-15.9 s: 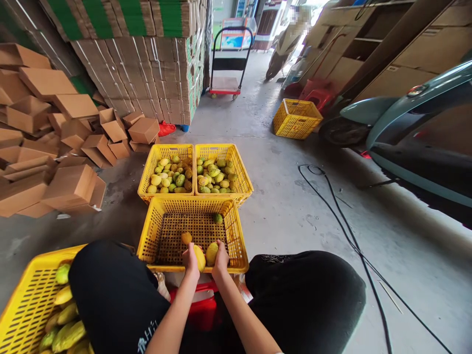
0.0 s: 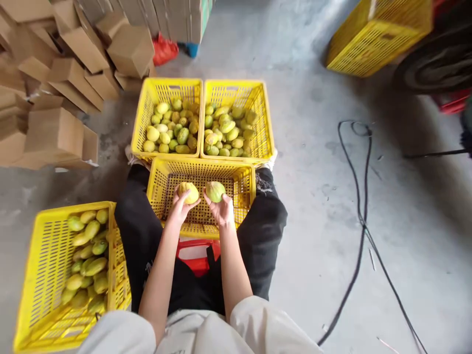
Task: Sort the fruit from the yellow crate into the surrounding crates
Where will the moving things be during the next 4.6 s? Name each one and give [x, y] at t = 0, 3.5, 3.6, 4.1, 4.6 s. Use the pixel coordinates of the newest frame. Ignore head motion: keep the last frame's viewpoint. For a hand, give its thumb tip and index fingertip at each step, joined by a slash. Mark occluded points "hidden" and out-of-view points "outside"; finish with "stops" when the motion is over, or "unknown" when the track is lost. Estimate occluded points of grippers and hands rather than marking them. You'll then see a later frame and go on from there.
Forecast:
round yellow mango: [189, 193] [189, 215] stops
small green mango: [215, 192] [215, 215] stops
left hand: [191, 188]/[184, 186] [183, 206]/[188, 206] [183, 204]/[189, 205] [185, 203]/[191, 205] [185, 202]/[187, 205]
right hand: [219, 191]/[218, 184] [219, 205]/[219, 208] [220, 207]/[219, 209] [223, 209]/[225, 211] [222, 202]/[222, 206]

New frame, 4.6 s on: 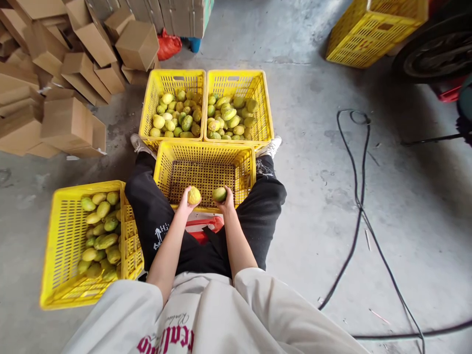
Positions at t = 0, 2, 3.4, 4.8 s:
right hand: [224, 184]/[224, 188] [220, 185]/[219, 189] [218, 186]/[216, 188] [213, 186]/[214, 189]

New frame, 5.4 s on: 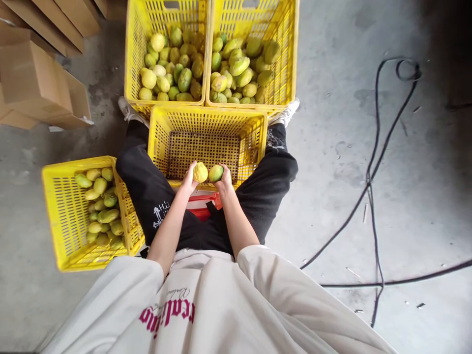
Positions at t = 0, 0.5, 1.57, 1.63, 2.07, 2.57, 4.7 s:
small green mango: [216, 173] [215, 169] [217, 173] [216, 172] [217, 168] hidden [226, 172]

